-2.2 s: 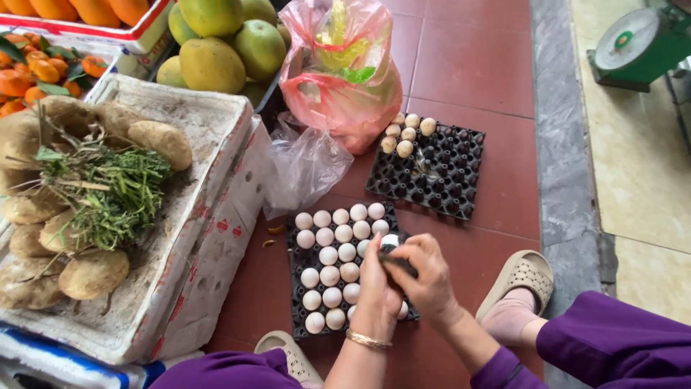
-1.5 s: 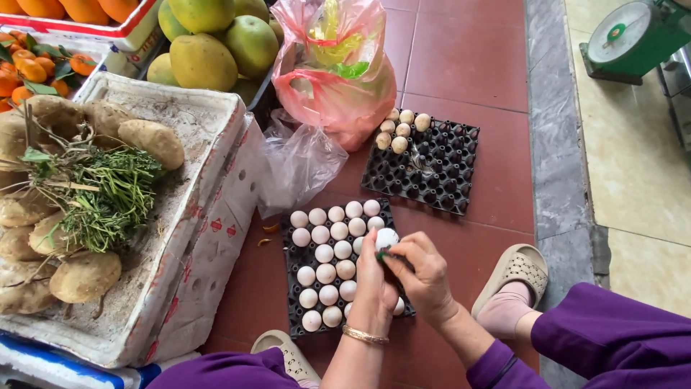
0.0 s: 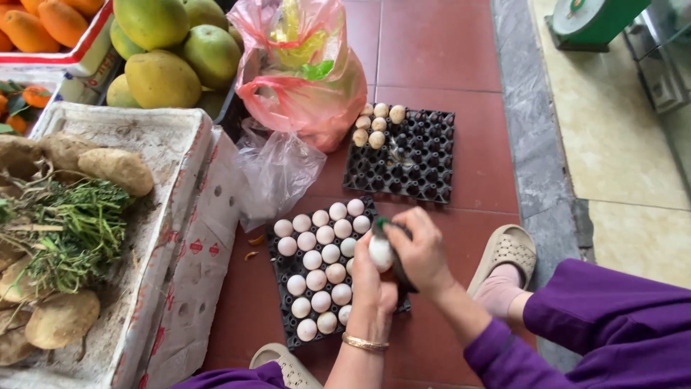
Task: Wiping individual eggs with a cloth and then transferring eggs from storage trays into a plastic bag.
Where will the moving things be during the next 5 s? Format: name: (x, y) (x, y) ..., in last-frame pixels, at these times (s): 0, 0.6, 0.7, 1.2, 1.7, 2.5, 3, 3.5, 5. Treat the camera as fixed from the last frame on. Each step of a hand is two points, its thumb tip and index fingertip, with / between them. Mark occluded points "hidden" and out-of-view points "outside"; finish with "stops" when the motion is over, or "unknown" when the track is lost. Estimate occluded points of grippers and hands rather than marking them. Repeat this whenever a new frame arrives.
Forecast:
white egg: (380, 252) (394, 242) (387, 242) (389, 245) (391, 249) (378, 254) (381, 254) (351, 230) (284, 258)
dark green patterned cloth: (395, 251) (399, 274) (428, 283) (399, 235) (408, 225) (394, 235) (396, 233) (377, 246) (440, 226)
left hand: (371, 227)/(385, 227) (377, 229)/(391, 235) (374, 227)/(393, 224) (385, 220)/(397, 224) (384, 225)/(394, 233) (367, 231)/(376, 237) (367, 231)/(376, 238) (363, 225)/(375, 232) (293, 259)/(281, 257)
right hand: (387, 229)/(393, 227) (405, 258)/(411, 256) (433, 238)/(439, 230) (395, 245)/(400, 215) (398, 228)/(401, 216) (381, 240)/(386, 229) (381, 240)/(389, 233) (376, 256)/(382, 244) (423, 190)/(423, 180)

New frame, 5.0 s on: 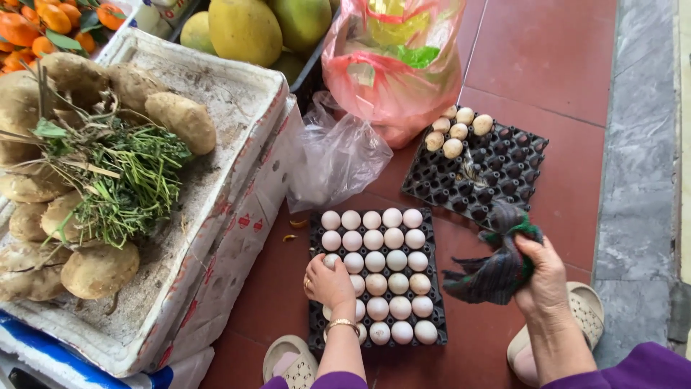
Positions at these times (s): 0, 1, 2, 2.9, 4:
white egg: (330, 261) (322, 249) hidden hidden hidden
dark green patterned cloth: (494, 263) (397, 274) stops
clear plastic bag: (335, 162) (335, 162) (352, 160) (336, 163) (402, 114)
left hand: (335, 261)/(323, 255) (301, 25)/(292, 33) (335, 147)/(329, 115) (320, 158)/(304, 138) (314, 183)/(308, 176)
right hand: (519, 238)/(518, 225) outside (359, 113)/(354, 104) (344, 163)/(339, 160) (403, 19)/(387, 14)

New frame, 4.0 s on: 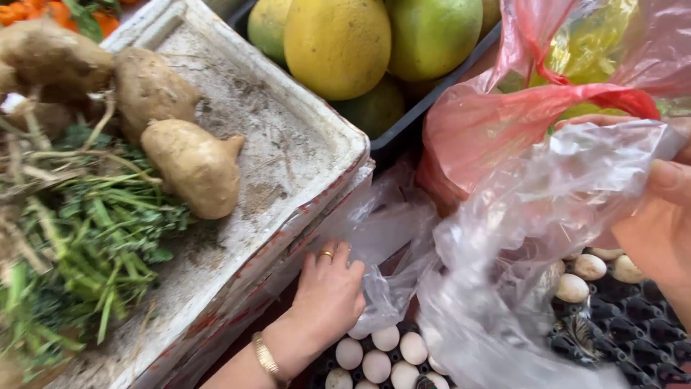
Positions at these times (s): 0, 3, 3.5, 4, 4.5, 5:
clear plastic bag: (524, 249) hidden hidden outside outside outside

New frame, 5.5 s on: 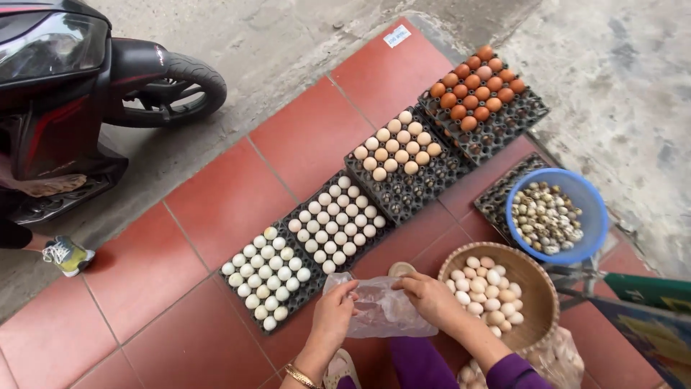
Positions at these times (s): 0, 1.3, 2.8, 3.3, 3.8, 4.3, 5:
clear plastic bag: (380, 308) (327, 196) (326, 201) (330, 205) (329, 211) (324, 214) (331, 210)
beige egg: (423, 138) (429, 135) hidden hidden (388, 208) hidden hidden
beige egg: (391, 165) (391, 165) (390, 160) (395, 162) (362, 194) hidden hidden
beige egg: (379, 174) (379, 174) (379, 174) (379, 174) (372, 186) (362, 197) (349, 210)
left hand: (346, 298)/(357, 282) (341, 193)/(350, 181) (346, 196)/(357, 187) (351, 199)/(362, 191) (332, 208)/(335, 210) (332, 222)/(338, 222) (314, 226)/(326, 219)
right hand: (405, 289)/(393, 287) (423, 135)/(429, 129) (398, 159)/(394, 156) (383, 169)/(388, 161) (374, 183)/(361, 186) (330, 219)/(325, 213) (351, 216)/(349, 205)

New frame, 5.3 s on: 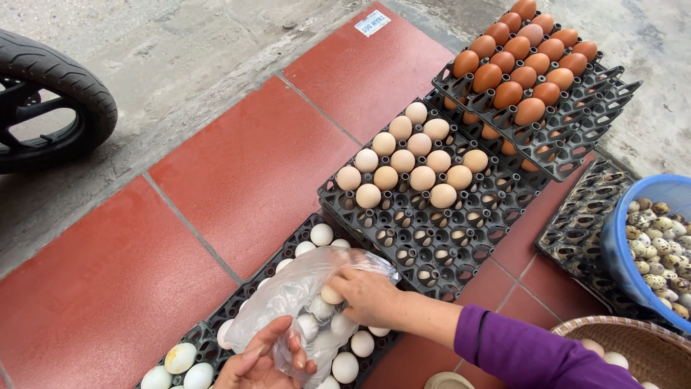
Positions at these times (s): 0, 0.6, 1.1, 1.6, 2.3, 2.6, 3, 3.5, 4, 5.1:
clear plastic bag: (306, 308) (307, 306) (304, 303) (305, 299) (302, 303) (301, 306) (285, 306) (300, 308) (294, 304) hidden
beige egg: (459, 177) (457, 178) (474, 170) (483, 174) (472, 182) (428, 236) (363, 316) hidden hidden hidden
beige egg: (422, 178) (422, 178) (422, 178) (422, 178) (422, 178) (423, 176) (322, 312) hidden hidden hidden
beige egg: (368, 196) (368, 196) (368, 196) (368, 196) (368, 196) (368, 196) (368, 196) (368, 196) (368, 196) (464, 141)
left hand: (255, 351)/(286, 321) (252, 341)/(284, 311) (255, 338)/(284, 307) (252, 338)/(281, 306) (264, 335)/(286, 307) (271, 341)/(294, 313) (286, 355)/(307, 323) (258, 333)/(276, 326) (269, 371)/(294, 327) unknown
right hand: (346, 309)/(332, 289) (462, 175)/(473, 166) (483, 171)/(479, 159) (488, 132)/(474, 149) (439, 173)/(437, 155) (415, 190)/(429, 170) (329, 328)/(324, 310) (302, 334)/(310, 327) (303, 337)/(321, 330) (443, 121)/(448, 108)

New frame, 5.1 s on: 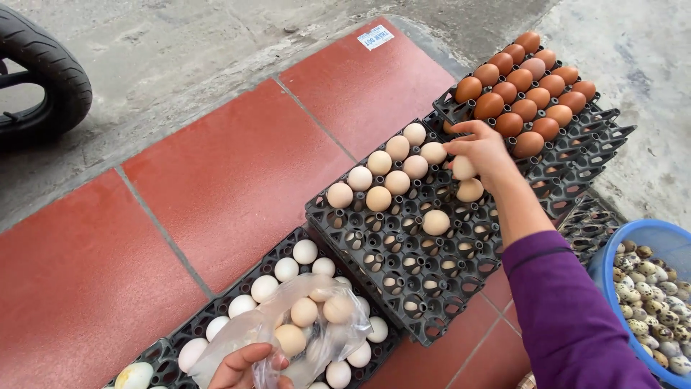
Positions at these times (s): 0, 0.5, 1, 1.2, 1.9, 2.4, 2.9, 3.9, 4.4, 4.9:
clear plastic bag: hidden (293, 326) (289, 330) (285, 335) (271, 333) (275, 331) (273, 336) (277, 344) (254, 351) (280, 337)
beige egg: (464, 166) (477, 160) (461, 194) (454, 209) hidden hidden hidden hidden hidden hidden
beige egg: (433, 153) (464, 133) hidden hidden hidden hidden hidden hidden hidden hidden
beige egg: (416, 166) (416, 166) (415, 168) (414, 182) hidden hidden hidden hidden hidden hidden
beige egg: (397, 148) (397, 148) (397, 148) (397, 148) (397, 148) (397, 148) (397, 148) (417, 143) (275, 348) (258, 349)
right hand: (446, 145)/(451, 131) (470, 138)/(474, 117) (418, 175)/(424, 165) (420, 196)/(416, 171) (267, 368)/(270, 352) (269, 355)/(280, 352) (270, 354)/(273, 331) (408, 166)/(411, 132) (275, 374)/(266, 334) (270, 362)/(280, 336)

